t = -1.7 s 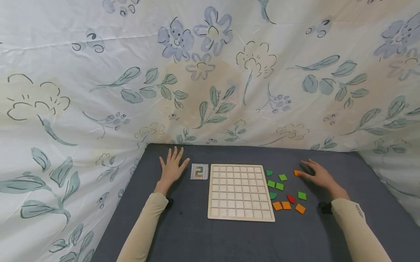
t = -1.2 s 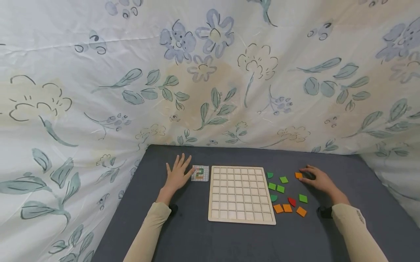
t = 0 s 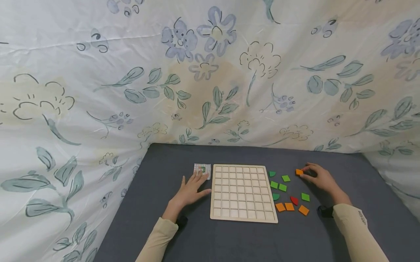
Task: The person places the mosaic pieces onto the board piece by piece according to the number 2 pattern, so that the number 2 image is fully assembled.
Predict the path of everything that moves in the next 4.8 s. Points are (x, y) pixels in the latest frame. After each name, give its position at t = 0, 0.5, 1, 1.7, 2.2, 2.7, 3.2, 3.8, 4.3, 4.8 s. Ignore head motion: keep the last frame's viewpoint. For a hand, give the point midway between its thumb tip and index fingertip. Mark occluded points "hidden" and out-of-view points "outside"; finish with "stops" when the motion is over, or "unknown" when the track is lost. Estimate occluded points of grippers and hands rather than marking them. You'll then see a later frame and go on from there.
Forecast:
orange square tile: (299, 172) (295, 169) (287, 168) (274, 167) (262, 165) (253, 166) (245, 167) (238, 168) (234, 172) (232, 173)
left hand: (211, 182) (215, 191) unknown
right hand: (303, 174) (299, 171) (291, 170) (279, 168) (266, 168) (256, 168) (248, 168) (241, 169) (238, 173) (236, 176)

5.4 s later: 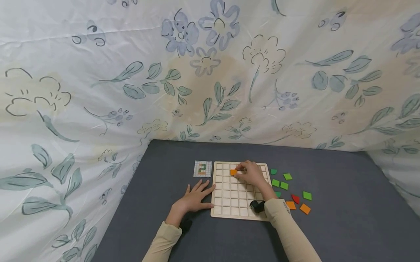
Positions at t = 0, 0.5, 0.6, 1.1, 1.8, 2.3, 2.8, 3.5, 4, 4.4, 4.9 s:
right hand: (237, 174) (236, 174) (237, 174) (239, 173) (248, 171) (256, 170) (266, 172) (280, 173) (288, 175) (289, 177) (290, 179)

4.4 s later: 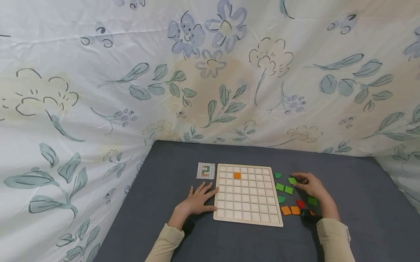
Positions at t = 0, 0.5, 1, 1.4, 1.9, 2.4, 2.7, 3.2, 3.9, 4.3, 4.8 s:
light green square tile: (293, 180) (292, 181) (292, 182) (292, 180) (290, 178) (284, 177) (278, 176) (269, 175) (256, 174) (251, 175) (247, 176)
right hand: (294, 181) (295, 183) (294, 184) (294, 182) (292, 179) (286, 178) (281, 177) (271, 176) (258, 175) (254, 176) (248, 176)

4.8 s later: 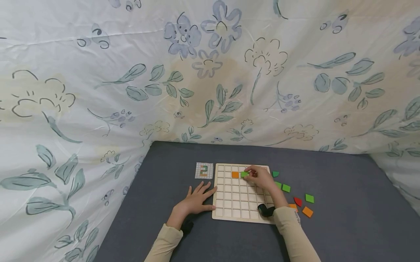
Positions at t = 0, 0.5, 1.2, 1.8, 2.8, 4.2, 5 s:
right hand: (246, 175) (245, 176) (244, 176) (245, 176) (258, 173) (276, 173) (279, 174)

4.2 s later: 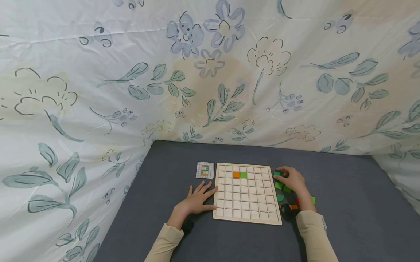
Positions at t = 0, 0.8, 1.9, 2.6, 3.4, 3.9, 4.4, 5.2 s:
dark green quarter-circle tile: (277, 174) (277, 173) (278, 173) (279, 173) (273, 171) (266, 169) (260, 170) (252, 173)
right hand: (278, 173) (280, 174) (280, 174) (281, 174) (274, 171) (268, 169) (260, 170) (251, 174)

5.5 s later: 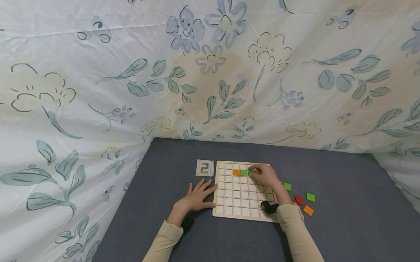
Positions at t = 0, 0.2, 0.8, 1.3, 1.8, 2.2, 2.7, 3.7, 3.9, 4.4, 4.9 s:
right hand: (251, 173) (250, 173) (251, 174) (254, 173) (259, 172) (263, 173) (271, 176) (281, 180) (281, 183) stops

